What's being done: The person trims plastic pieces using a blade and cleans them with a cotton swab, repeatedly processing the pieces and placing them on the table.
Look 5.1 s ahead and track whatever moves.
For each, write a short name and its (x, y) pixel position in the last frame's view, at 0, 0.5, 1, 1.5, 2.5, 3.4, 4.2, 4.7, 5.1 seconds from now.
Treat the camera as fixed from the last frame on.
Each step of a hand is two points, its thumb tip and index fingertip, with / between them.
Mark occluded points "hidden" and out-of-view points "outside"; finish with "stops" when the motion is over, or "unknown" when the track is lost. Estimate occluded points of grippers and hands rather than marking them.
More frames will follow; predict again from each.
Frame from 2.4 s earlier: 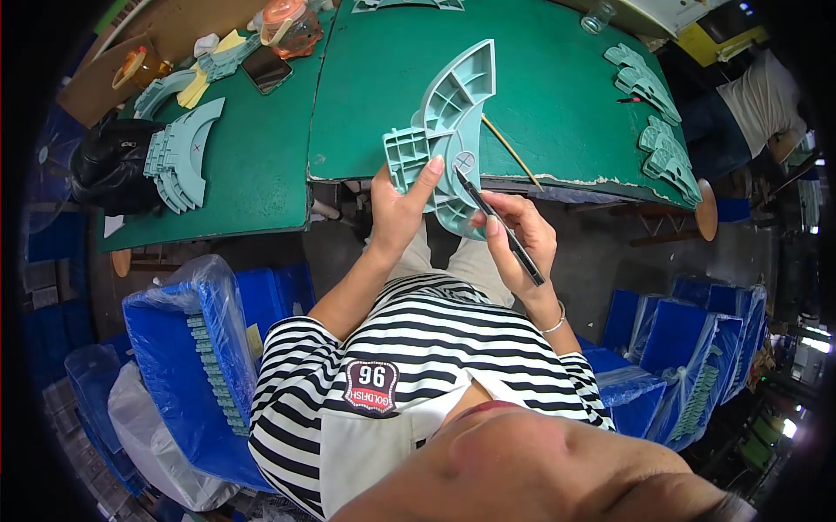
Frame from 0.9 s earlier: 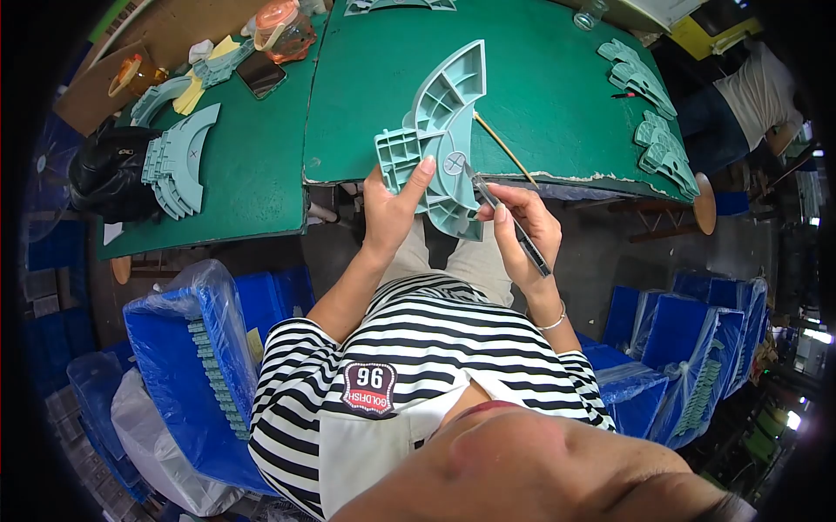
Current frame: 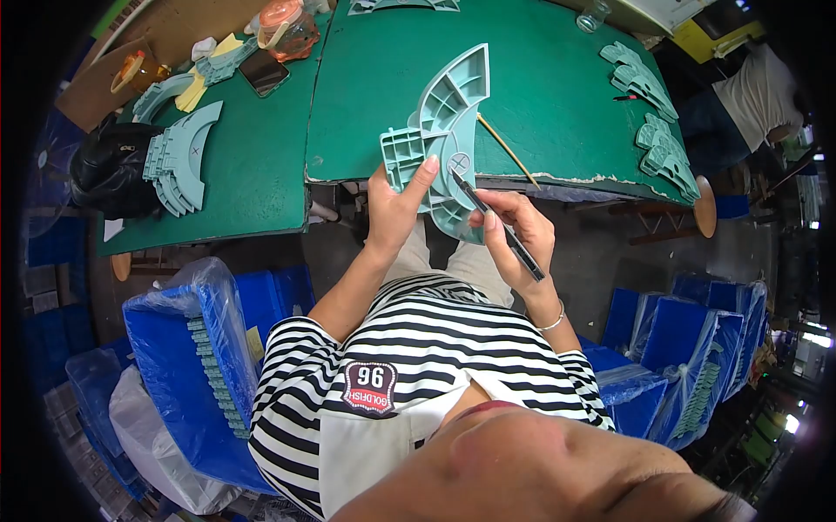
curved mint-green plastic piece: (450, 145) (452, 146) (437, 153) (448, 178) (451, 187) (443, 171) (439, 193) (438, 207) (440, 200)
black trimming blade: (499, 226) (500, 226) (540, 207) (526, 189) (500, 193) (512, 206) hidden hidden (569, 184)
right hand: (487, 216)/(482, 195) (486, 215)/(481, 195) (524, 213)/(528, 195) (528, 196)/(527, 176) (498, 196)/(499, 191) (506, 220)/(496, 217) (581, 197)/(577, 202) (586, 193)/(578, 203) (571, 198)/(557, 192)

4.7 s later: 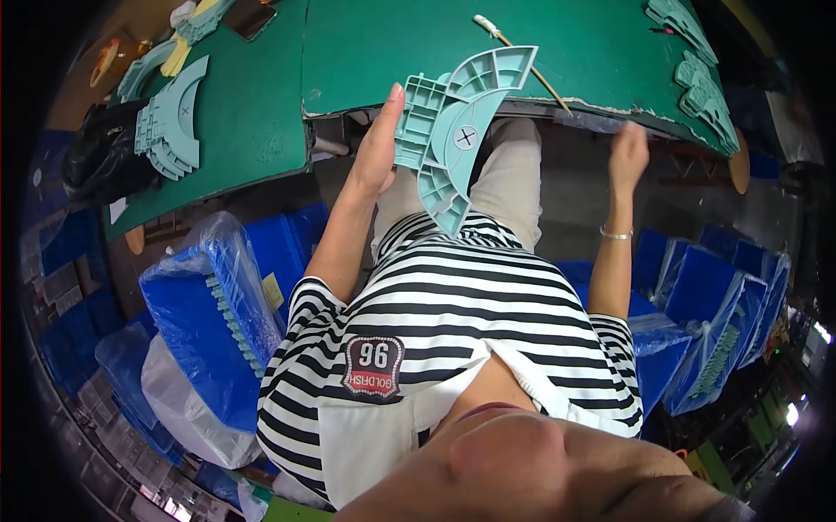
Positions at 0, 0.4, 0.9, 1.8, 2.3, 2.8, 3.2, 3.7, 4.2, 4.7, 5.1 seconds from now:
curved mint-green plastic piece: (455, 133) (457, 125) (450, 108) (422, 85) (407, 76) (330, 53) (342, 58) (346, 56) (388, 78) (373, 81) (355, 44)
black trimming blade: hidden (606, 113) (597, 122) (550, 135) (540, 61) (513, 132) (484, 126) (564, 111) (466, 112) (530, 69) (570, 100)
long wooden cotton swab: (529, 65) (529, 65) (529, 65) (529, 65) (515, 48) (467, 99) (462, 111) (514, 74) (412, 96) (483, 28) (524, 59)
left hand: (393, 89)/(427, 89) (396, 86)/(429, 82) (401, 86)/(422, 78) (390, 74)/(403, 66) (381, 74)/(386, 63) (330, 64)/(308, 54) (338, 70)/(321, 59) (323, 64)/(350, 56) (415, 102)/(420, 100) (385, 90)/(395, 99) (333, 45)/(319, 33)
right hand: (624, 125)/(614, 135) (608, 128)/(593, 120) (584, 132)/(579, 144) (529, 135)/(532, 152) (532, 73)/(548, 67) (514, 137)/(505, 111) (492, 144)/(478, 121) (545, 117)/(537, 109) (463, 123)/(467, 120) (518, 74)/(518, 81) (554, 103)/(552, 105)

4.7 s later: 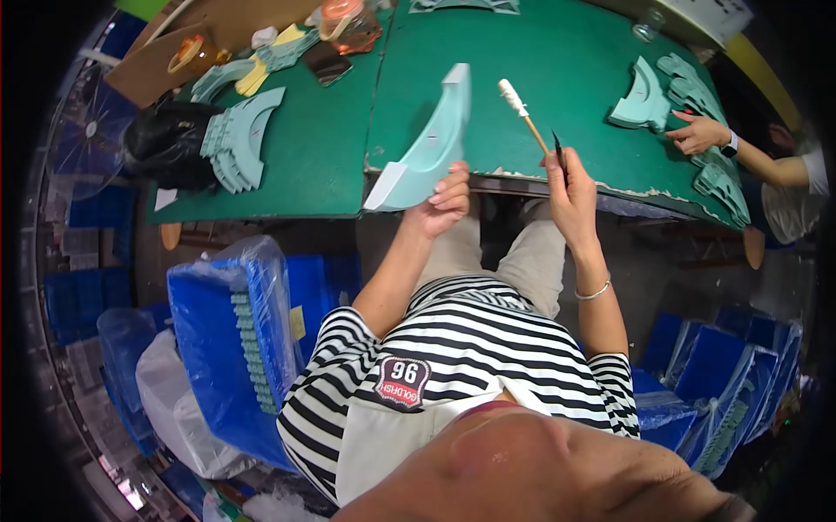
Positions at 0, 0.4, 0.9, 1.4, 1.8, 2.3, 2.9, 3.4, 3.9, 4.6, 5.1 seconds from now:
curved mint-green plastic piece: (434, 150) (424, 116) (420, 116) (407, 103) (396, 106) (395, 107) (414, 120) (417, 120) (427, 126) (409, 122) (390, 115)
black trimming blade: (560, 155) (590, 183) (566, 216) (575, 210) (582, 199) (567, 197) (570, 176) (510, 207) (558, 174) (557, 171) (538, 192)
long wooden cotton swab: (526, 119) (555, 147) (530, 188) (539, 178) (554, 162) (536, 163) (539, 143) (462, 196) (505, 136) (515, 136) (499, 165)
left hand: (442, 160)/(449, 169) (407, 114)/(395, 99) (405, 115)/(404, 104) (387, 104)/(377, 97) (377, 108)/(365, 103) (375, 108)/(365, 104) (398, 117)/(402, 116) (400, 118)/(407, 118) (409, 124)/(417, 124) (393, 119)/(399, 119) (371, 117)/(359, 107)
right hand: (550, 159)/(550, 165) (577, 185)/(576, 187) (554, 216)/(558, 216) (561, 207)/(565, 208) (570, 194)/(576, 203) (556, 195)/(561, 201) (556, 174)/(560, 184) (510, 201)/(517, 201) (540, 165)/(545, 170) (538, 172)/(545, 177) (532, 193)/(541, 202)

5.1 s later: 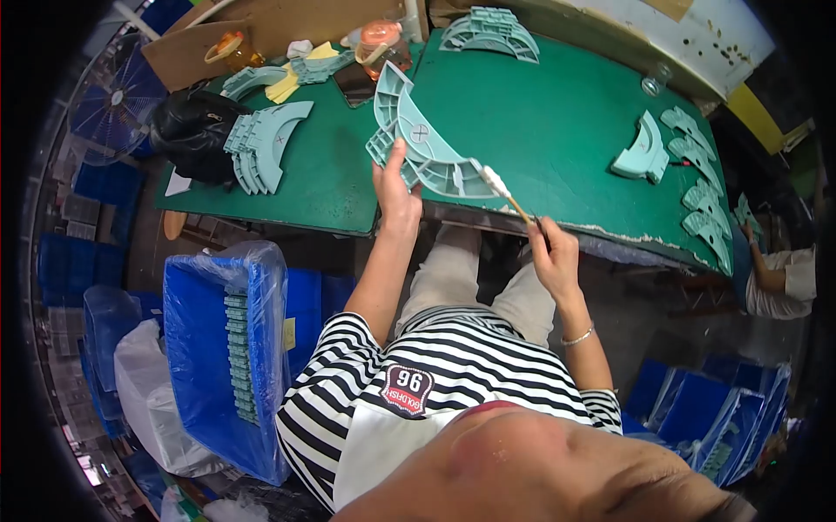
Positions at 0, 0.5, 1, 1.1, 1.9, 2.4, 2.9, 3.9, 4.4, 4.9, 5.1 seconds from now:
curved mint-green plastic piece: (415, 144) (417, 142) (363, 166) (366, 167) (455, 69) (492, 48) (495, 41) hidden hidden (501, 47) (501, 47)
black trimming blade: (541, 228) (578, 192) (559, 182) (559, 183) (562, 180) (571, 185) (570, 186) (566, 183) (567, 173) (622, 209) (606, 210)
long wooden cotton swab: (509, 198) (559, 166) (543, 164) (544, 163) (549, 158) (552, 158) (552, 159) (555, 160) (548, 162) (569, 178) (569, 178)
left hand: (399, 142)/(388, 131) (399, 145)/(383, 128) (398, 172)/(392, 184) (403, 175)/(396, 186) (426, 58)/(438, 55) (469, 26)/(474, 36) (483, 25)/(491, 36) (473, 162)/(479, 177) (451, 268)/(452, 252) (472, 267)/(472, 258) (512, 265)/(513, 260)
right hand: (535, 229)/(542, 238) (575, 195)/(582, 197) (563, 188)/(568, 183) (563, 187)/(568, 183) (564, 187)/(575, 185) (571, 187)/(584, 189) (570, 188)/(582, 190) (563, 184)/(573, 186) (556, 181)/(574, 173) (617, 212)/(624, 213) (605, 215)/(615, 216)

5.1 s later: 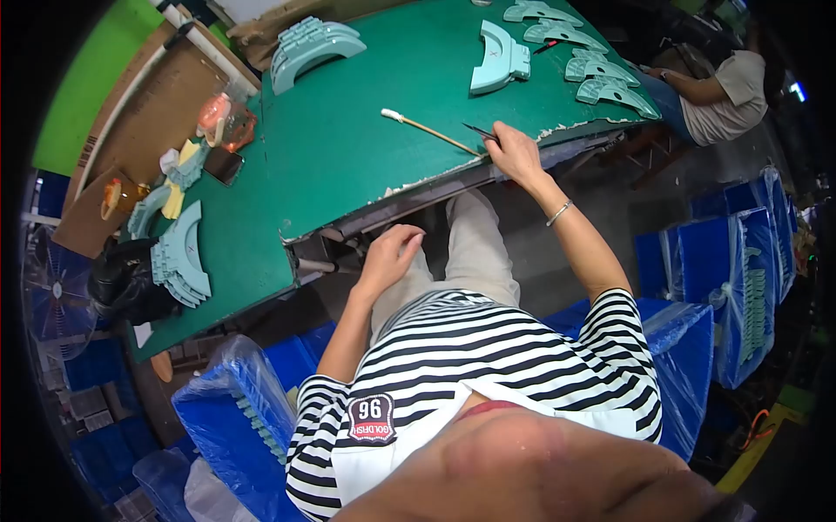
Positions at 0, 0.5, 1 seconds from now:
black trimming blade: (483, 133) (493, 103) (429, 119)
left hand: (418, 239)/(419, 234) (387, 151)/(386, 155) (384, 145)/(388, 154)
right hand: (485, 138)/(497, 133) (497, 116)/(502, 109) (429, 134)/(446, 118)

